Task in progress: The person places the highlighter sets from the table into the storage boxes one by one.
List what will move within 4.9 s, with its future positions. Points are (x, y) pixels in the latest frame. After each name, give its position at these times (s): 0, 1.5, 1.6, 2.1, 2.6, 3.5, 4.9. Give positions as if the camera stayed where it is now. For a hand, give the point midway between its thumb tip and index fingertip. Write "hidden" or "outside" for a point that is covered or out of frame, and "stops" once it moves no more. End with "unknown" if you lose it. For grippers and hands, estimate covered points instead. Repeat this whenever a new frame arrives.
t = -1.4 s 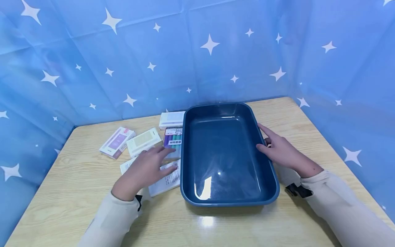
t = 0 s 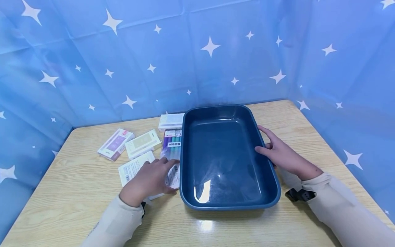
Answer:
white highlighter box with printed text: (162, 183) (161, 182) (161, 180) (161, 175) (161, 172) (157, 165) (181, 162)
left hand: (183, 179) (183, 177) (182, 175) (180, 171) (178, 167) (172, 159) (194, 161)

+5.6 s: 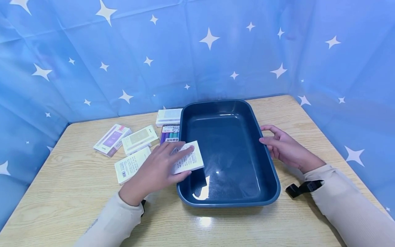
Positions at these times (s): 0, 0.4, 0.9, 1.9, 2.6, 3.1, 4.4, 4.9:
white highlighter box with printed text: (181, 160) (184, 160) (193, 162) (208, 170) (206, 176) (206, 177) (211, 181) (211, 182)
left hand: (197, 160) (201, 162) (210, 165) (225, 174) (223, 181) (221, 183) (218, 182) (218, 180)

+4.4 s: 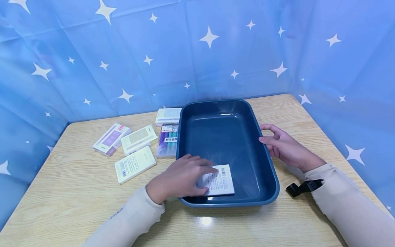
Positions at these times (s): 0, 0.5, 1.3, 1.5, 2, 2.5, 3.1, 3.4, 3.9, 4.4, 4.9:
left hand: (218, 181) (219, 179) (214, 168) (211, 164) (203, 156) (194, 147) (182, 140) (174, 138) (163, 145) (160, 152) (157, 155)

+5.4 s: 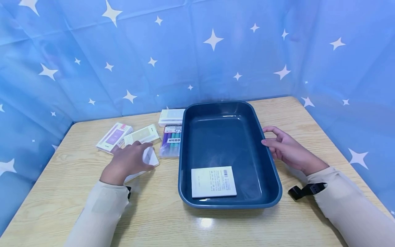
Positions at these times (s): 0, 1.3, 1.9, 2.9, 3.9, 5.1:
white highlighter box with printed text: (139, 163) (139, 164) (140, 162) (147, 159) (156, 156) (167, 152)
left hand: (158, 157) (155, 159) (156, 157) (162, 153) (173, 148) (182, 149)

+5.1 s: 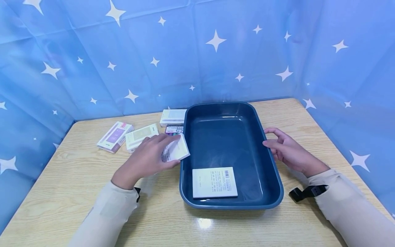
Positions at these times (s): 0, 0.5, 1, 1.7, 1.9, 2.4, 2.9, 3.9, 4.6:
white highlighter box with printed text: (169, 152) (173, 151) (179, 149) (187, 147) (188, 147) (194, 147) (200, 147) (207, 153) (206, 155)
left hand: (184, 149) (188, 149) (194, 147) (203, 148) (204, 148) (210, 148) (216, 149) (224, 157) (224, 159)

